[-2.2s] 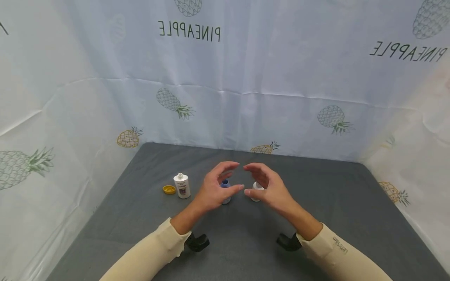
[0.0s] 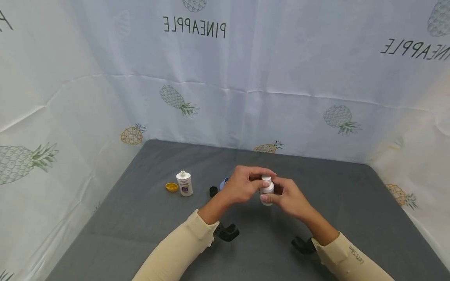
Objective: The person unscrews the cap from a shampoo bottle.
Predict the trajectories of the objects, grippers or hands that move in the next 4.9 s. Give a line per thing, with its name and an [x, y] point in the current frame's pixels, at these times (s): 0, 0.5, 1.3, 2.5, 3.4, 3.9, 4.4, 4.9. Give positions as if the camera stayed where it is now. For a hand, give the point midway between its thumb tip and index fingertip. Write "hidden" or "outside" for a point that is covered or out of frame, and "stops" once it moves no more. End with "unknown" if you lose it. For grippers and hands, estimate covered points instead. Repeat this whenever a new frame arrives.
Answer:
white screw cap: [266, 180] [265, 179] [264, 173] [260, 177] stops
left hand: [274, 181] [273, 178] [270, 174] [263, 178] stops
right hand: [262, 194] [261, 190] [259, 186] [255, 191] [253, 190] [254, 190] stops

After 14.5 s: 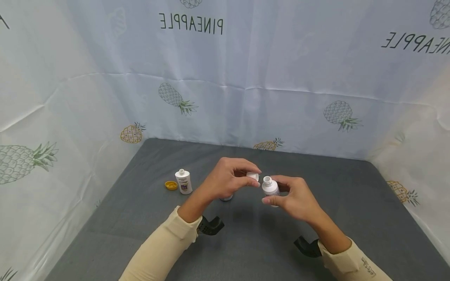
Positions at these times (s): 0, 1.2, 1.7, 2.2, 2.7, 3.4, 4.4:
small white shampoo bottle: [271, 190] [275, 190] [277, 192] [278, 192] [279, 190] [283, 189] [283, 192]
white screw cap: [252, 177] [259, 179] [262, 182] [263, 182] [266, 182] [269, 184] [267, 191]
left hand: [260, 181] [263, 182] [266, 184] [269, 183] [271, 184] [274, 186] [272, 193]
right hand: [263, 193] [268, 192] [270, 193] [271, 193] [273, 192] [278, 190] [278, 192]

